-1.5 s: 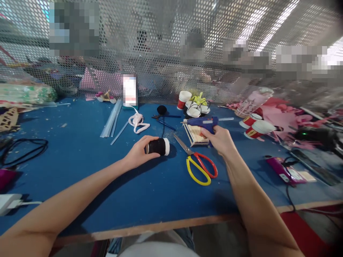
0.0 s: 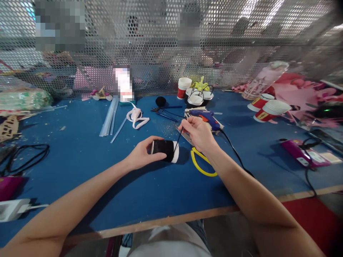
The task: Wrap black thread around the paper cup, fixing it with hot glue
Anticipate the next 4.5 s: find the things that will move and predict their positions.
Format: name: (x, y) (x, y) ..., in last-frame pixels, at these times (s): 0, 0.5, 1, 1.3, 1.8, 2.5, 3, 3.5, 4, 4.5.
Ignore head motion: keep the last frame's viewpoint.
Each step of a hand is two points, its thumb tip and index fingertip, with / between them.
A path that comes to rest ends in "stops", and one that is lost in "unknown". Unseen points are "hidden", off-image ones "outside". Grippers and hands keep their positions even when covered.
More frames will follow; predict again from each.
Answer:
paper cup wrapped in black thread: (166, 151) (170, 157) (170, 153) (170, 153) (163, 142) (168, 151) (173, 162) (165, 148) (162, 144) (162, 145)
blue hot glue gun: (206, 118) (206, 118) (206, 118) (206, 118) (206, 118) (206, 118) (206, 118) (202, 113) (206, 115) (196, 122)
black thread: (180, 136) (179, 135) (175, 130) (174, 130) (166, 128) (169, 133) (165, 132) (164, 121) stops
left hand: (166, 156)/(164, 141) (168, 167)/(169, 145) (168, 168)/(171, 145) (168, 169)/(172, 146) (164, 154)/(161, 133) (168, 163)/(169, 142) (170, 173)/(175, 146) (164, 157)/(166, 138) (162, 154)/(163, 135) (158, 152)/(164, 138)
right hand: (182, 120)/(183, 126) (177, 127)/(180, 131) (172, 133)/(176, 138) (171, 135)/(174, 139) (174, 134)/(174, 139) (172, 134)/(169, 140) (165, 138)/(166, 140) (208, 111)/(205, 111) (208, 121)/(211, 116) (192, 133)/(191, 133)

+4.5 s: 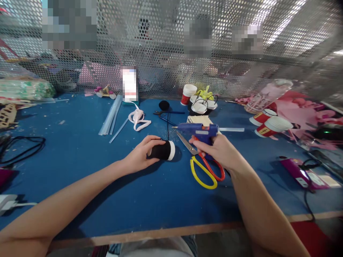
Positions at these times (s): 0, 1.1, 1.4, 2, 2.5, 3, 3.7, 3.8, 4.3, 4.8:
blue hot glue gun: (199, 131) (195, 145) (194, 144) (195, 147) (194, 151) (195, 150) (198, 149) (198, 149) (198, 146) (197, 145)
left hand: (157, 158)/(165, 143) (158, 157)/(164, 142) (158, 157)/(164, 142) (158, 156)/(163, 140) (158, 156)/(162, 138) (159, 155)/(160, 137) (159, 155)/(161, 137) (159, 155)/(162, 137) (159, 156)/(165, 142) (159, 158)/(167, 147)
right hand: (194, 142)/(193, 142) (190, 152)/(197, 159) (190, 151)/(193, 155) (192, 155)/(195, 162) (191, 158)/(194, 158) (192, 158)/(193, 156) (195, 159)/(193, 155) (193, 158)/(193, 154) (193, 154)/(193, 152) (192, 153)/(192, 151)

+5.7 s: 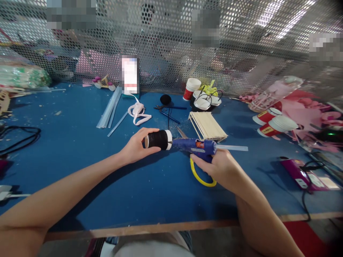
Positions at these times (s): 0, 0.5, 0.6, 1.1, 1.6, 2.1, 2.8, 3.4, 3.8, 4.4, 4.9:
paper cup wrapped in black thread: (159, 140) (159, 140) (158, 140) (165, 147) (169, 156) (167, 155) (170, 158) (170, 157) (170, 157) (170, 157) (165, 146)
blue hot glue gun: (197, 147) (215, 119) (215, 116) (213, 125) stops
black thread: (168, 120) (168, 120) (168, 120) (168, 120) (170, 131) (182, 137) (179, 136) (176, 132) (176, 132) (175, 132) (171, 129)
left hand: (159, 148)/(159, 130) (158, 149)/(160, 131) (158, 149)/(160, 131) (160, 157)/(167, 140) (163, 165)/(174, 155) (164, 165)/(168, 144) (165, 171)/(172, 147) unknown
right hand: (193, 155)/(197, 158) (210, 124)/(213, 128) (211, 121)/(216, 129) (185, 125)/(179, 134) (168, 138)/(165, 139) (184, 123)/(184, 128) (177, 130)/(179, 136) (174, 135)/(178, 141) (173, 137)/(176, 141) (171, 139)/(176, 142) (178, 136)/(180, 146)

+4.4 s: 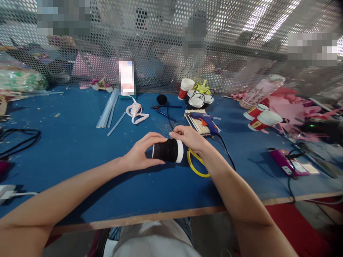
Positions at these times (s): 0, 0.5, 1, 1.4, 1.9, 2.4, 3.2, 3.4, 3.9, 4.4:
paper cup wrapped in black thread: (168, 150) (163, 141) (164, 145) (164, 150) (167, 157) (164, 149) (160, 143) stops
blue hot glue gun: (206, 121) (206, 121) (206, 121) (206, 121) (206, 121) (206, 121) (206, 113) (201, 120) (192, 132) (191, 134)
black thread: (172, 128) (168, 125) (170, 128) (172, 131) (165, 134) (161, 121) stops
left hand: (164, 164)/(168, 141) (161, 152)/(163, 135) (163, 156)/(165, 136) (164, 160)/(167, 141) (165, 164)/(163, 147) (164, 155)/(165, 140) (160, 147)/(160, 134) (158, 149)/(162, 134) stops
right hand: (168, 134)/(173, 138) (175, 130)/(176, 141) (176, 134)/(175, 136) (170, 136)/(171, 139) (161, 127)/(162, 131) (183, 119)/(184, 127) (206, 125)/(208, 118) (196, 135)/(197, 132) (186, 142)/(189, 145) (186, 143)/(190, 148)

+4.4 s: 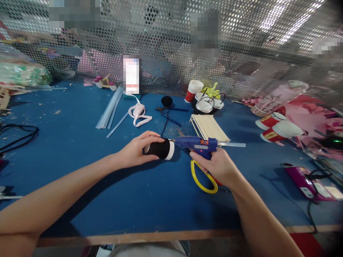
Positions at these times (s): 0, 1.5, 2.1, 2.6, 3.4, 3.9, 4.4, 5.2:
blue hot glue gun: (198, 145) (200, 152) (198, 155) (198, 156) (199, 156) (200, 153) (201, 151) (202, 150)
left hand: (158, 157)/(165, 142) (159, 150)/(159, 137) (158, 144)/(157, 137) (158, 140)/(157, 138) (159, 143)/(157, 137) (159, 149)/(158, 137) (160, 155)/(162, 138) (158, 156)/(165, 144)
right hand: (191, 154)/(194, 158) (192, 160)/(195, 160) (194, 163)/(194, 160) (195, 161)/(193, 162) (196, 159)/(193, 161) (196, 157)/(193, 158) stops

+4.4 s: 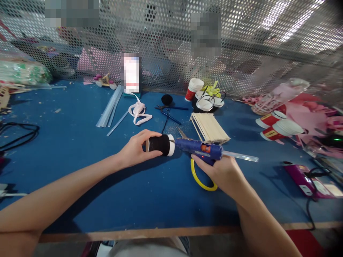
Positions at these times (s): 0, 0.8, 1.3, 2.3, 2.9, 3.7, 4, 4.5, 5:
left hand: (161, 153)/(162, 136) (158, 154)/(165, 142) (159, 155)/(167, 147) (159, 150)/(160, 133) (159, 143)/(157, 133) (158, 143)/(156, 132) (159, 147)/(157, 133) (161, 153)/(161, 135) (162, 159)/(166, 140)

